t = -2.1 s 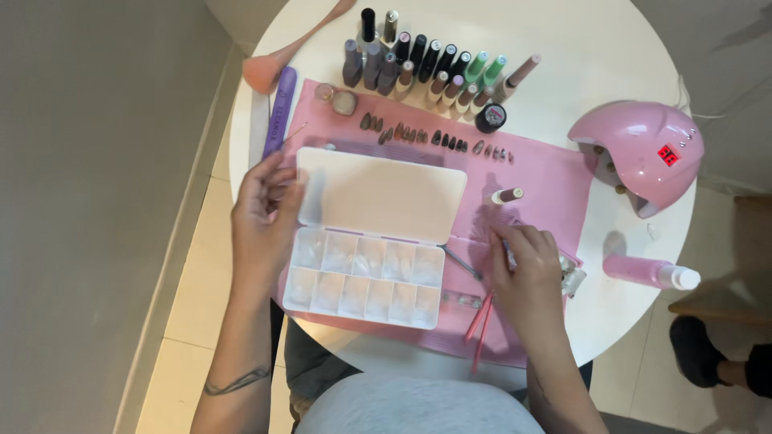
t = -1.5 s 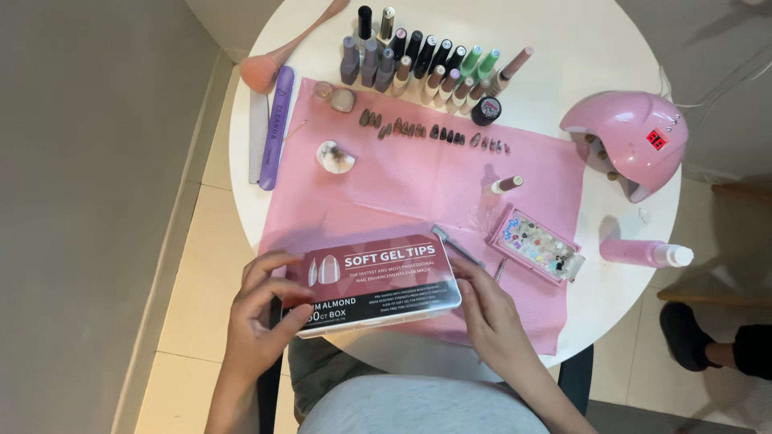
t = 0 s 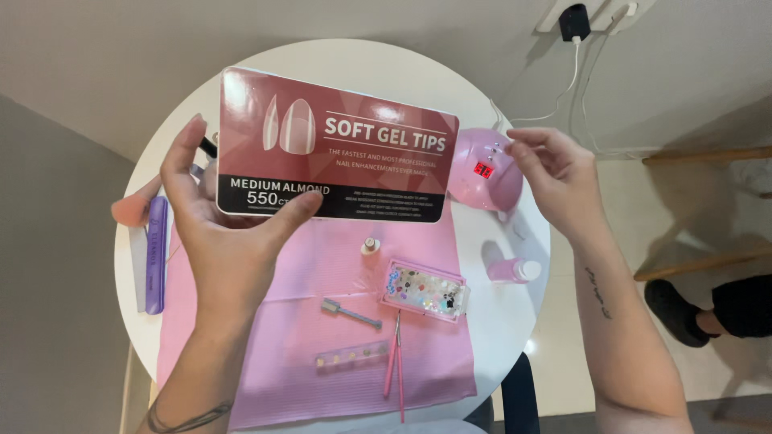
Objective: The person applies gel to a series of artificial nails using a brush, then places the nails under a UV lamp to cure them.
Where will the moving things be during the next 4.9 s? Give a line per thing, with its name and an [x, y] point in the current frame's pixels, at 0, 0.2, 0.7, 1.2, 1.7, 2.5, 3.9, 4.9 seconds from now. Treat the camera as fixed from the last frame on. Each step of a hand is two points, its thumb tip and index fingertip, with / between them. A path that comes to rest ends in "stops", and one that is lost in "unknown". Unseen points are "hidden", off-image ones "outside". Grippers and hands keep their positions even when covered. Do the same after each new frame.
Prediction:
soft gel tips box: [337, 147] [283, 67] [300, 57] [305, 77] [310, 92] [292, 115] stops
pink UV nail lamp: [482, 169] [482, 169] [473, 168] [475, 168] [480, 159] [471, 158] [467, 178] [467, 178]
artificial nail on gold stand: hidden hidden hidden hidden hidden hidden [309, 399] [324, 368]
left hand: [316, 198]/[202, 122] [262, 109]/[161, 63] [285, 50]/[229, 44] [303, 82]/[237, 76] [305, 89]/[248, 59] [474, 226]/[455, 232] [310, 396]/[302, 404] [324, 381]/[309, 356]
right hand: [516, 145]/[510, 138] [504, 160]/[499, 145] [485, 206]/[494, 154] [484, 215]/[497, 150] [492, 204]/[510, 137] [488, 209]/[505, 139] [394, 383]/[395, 362] [339, 321]/[330, 302]

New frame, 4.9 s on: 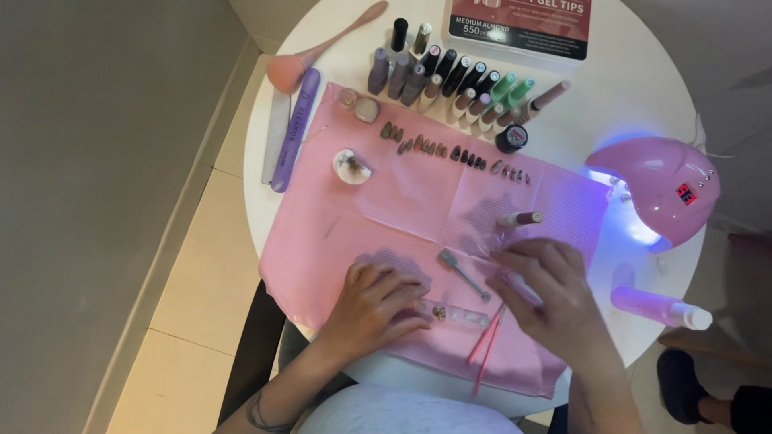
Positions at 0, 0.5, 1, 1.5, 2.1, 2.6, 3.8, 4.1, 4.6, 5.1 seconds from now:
grey gel polish bottle: [378, 81] [378, 81] [366, 63] [424, 294] [446, 333] [457, 349] [442, 307] [433, 313] stops
grey polish cap with brush: [380, 59] [380, 59] [376, 41] [450, 282] [473, 327] [501, 351] [481, 313] [468, 313] [483, 310] [505, 309]
left hand: [431, 323]/[423, 293] [423, 322]/[418, 287] [418, 318]/[417, 289] [421, 302]/[422, 287] [449, 311]/[443, 347] [466, 347]/[454, 344] [460, 321]/[445, 305] [448, 287]/[431, 326] [444, 291]/[431, 328] [441, 295]/[432, 323]
right hand: [490, 279]/[495, 257] [397, 52]/[397, 33] [383, 59]/[393, 43] [440, 283]/[435, 280] [488, 316]/[472, 308] [480, 325]/[494, 351] [480, 299]/[481, 310] [474, 313]/[469, 301] [482, 309]/[486, 316] [510, 308]/[514, 310]

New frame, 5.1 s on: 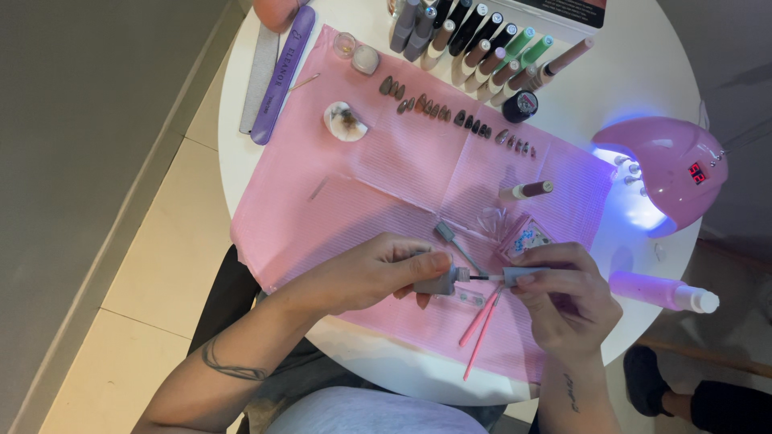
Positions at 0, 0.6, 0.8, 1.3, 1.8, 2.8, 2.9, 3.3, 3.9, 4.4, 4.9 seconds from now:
grey gel polish bottle: [435, 277] [443, 279] [449, 267] [440, 288] [445, 287] [448, 282] [448, 282] [455, 285] [458, 290] [454, 292] [453, 300]
grey polish cap with brush: [521, 276] [512, 283] [500, 275] [513, 292] [487, 290] [543, 295] [550, 295] [553, 302] [538, 305] [497, 301] [498, 302]
left hand: [448, 259]/[433, 294] [457, 270]/[453, 294] [463, 287]/[450, 272] [456, 278]/[429, 311] [465, 283]/[436, 307] [463, 310]/[464, 280] [464, 310]/[470, 277] [472, 314]/[471, 282] [475, 321]/[475, 285] [473, 317]/[466, 298] [472, 326]/[443, 293]
right hand: [520, 280]/[525, 282] [513, 290]/[517, 283] [494, 273]/[498, 264] [513, 294]/[513, 282] [490, 295]/[497, 287] [548, 292]/[544, 284] [555, 288]/[550, 283] [563, 307]/[556, 292] [531, 309]/[541, 296] [498, 302]/[498, 299] [500, 300]/[490, 296]

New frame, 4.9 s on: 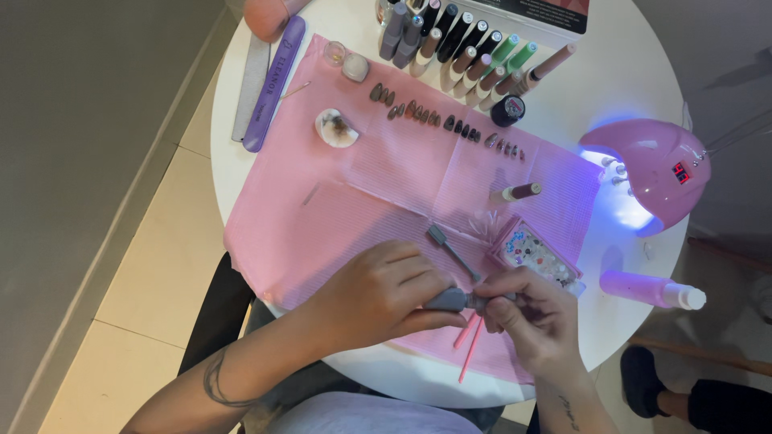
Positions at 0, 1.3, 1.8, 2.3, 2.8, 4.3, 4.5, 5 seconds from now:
grey gel polish bottle: [446, 299] [442, 286] [398, 201] [387, 201] stops
grey polish cap with brush: [491, 300] [534, 291] [528, 270] [490, 273] [463, 278] [468, 278] [463, 283] [471, 268]
left hand: [465, 324]/[437, 292] [458, 316]/[461, 279] [411, 217]/[405, 195] [403, 248]/[377, 207] [424, 291]/[425, 281] stops
right hand: [493, 299]/[483, 295] [551, 285]/[526, 276] [549, 261]/[528, 262] [490, 273]/[485, 261] [454, 279]/[444, 279] [460, 280]/[453, 279] [451, 287]/[445, 286] [463, 271]/[456, 266]

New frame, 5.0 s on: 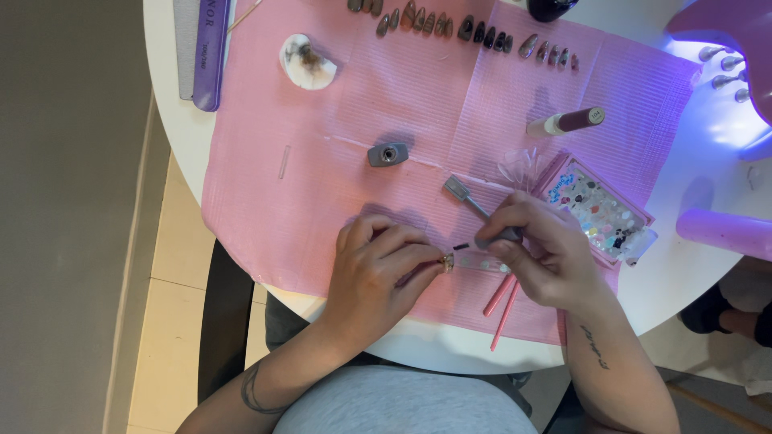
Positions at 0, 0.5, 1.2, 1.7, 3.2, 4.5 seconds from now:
grey polish cap with brush: [499, 236] [490, 251] [487, 257] [493, 234] [490, 250] [496, 249]
right hand: [489, 241]/[480, 233] [476, 256]/[469, 251] [473, 262]/[466, 257] [478, 237]/[471, 230] [478, 253]/[469, 247] [484, 252]/[479, 245]

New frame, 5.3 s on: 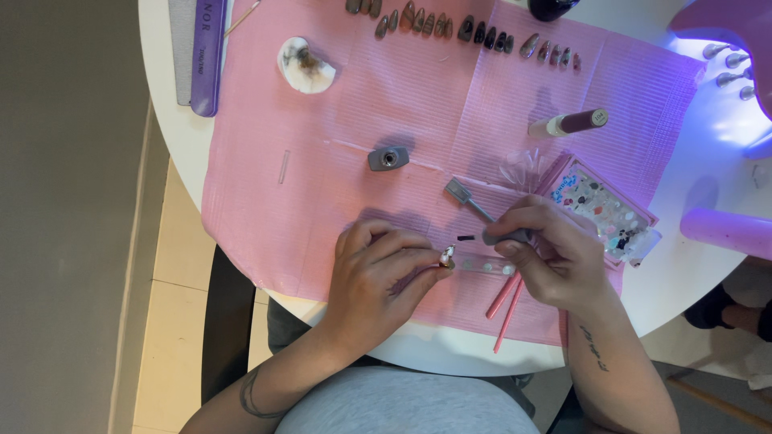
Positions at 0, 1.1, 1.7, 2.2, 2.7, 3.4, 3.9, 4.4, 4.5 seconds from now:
pink UV nail lamp: [738, 46] [738, 46] [738, 46] [738, 46] outside outside outside stops
artificial nail on gold stand: [446, 257] [346, 295] [298, 356] [401, 361] [693, 267] [706, 115] [722, 106] [734, 104] [734, 104]
grey polish cap with brush: [507, 236] [447, 157] [386, 160] [341, 151] stops
left hand: [446, 265]/[442, 258] [343, 284]/[333, 294] [290, 336]/[270, 348] [397, 342]/[388, 358] [661, 277]/[671, 269] [701, 124]/[688, 114] [735, 111]/[704, 115] [714, 123]/[700, 112] [702, 123]/[694, 106]
right hand: [495, 238]/[492, 230] [404, 174]/[411, 163] [337, 190]/[344, 172] [625, 290]/[674, 218] [745, 170]/outside outside outside stops

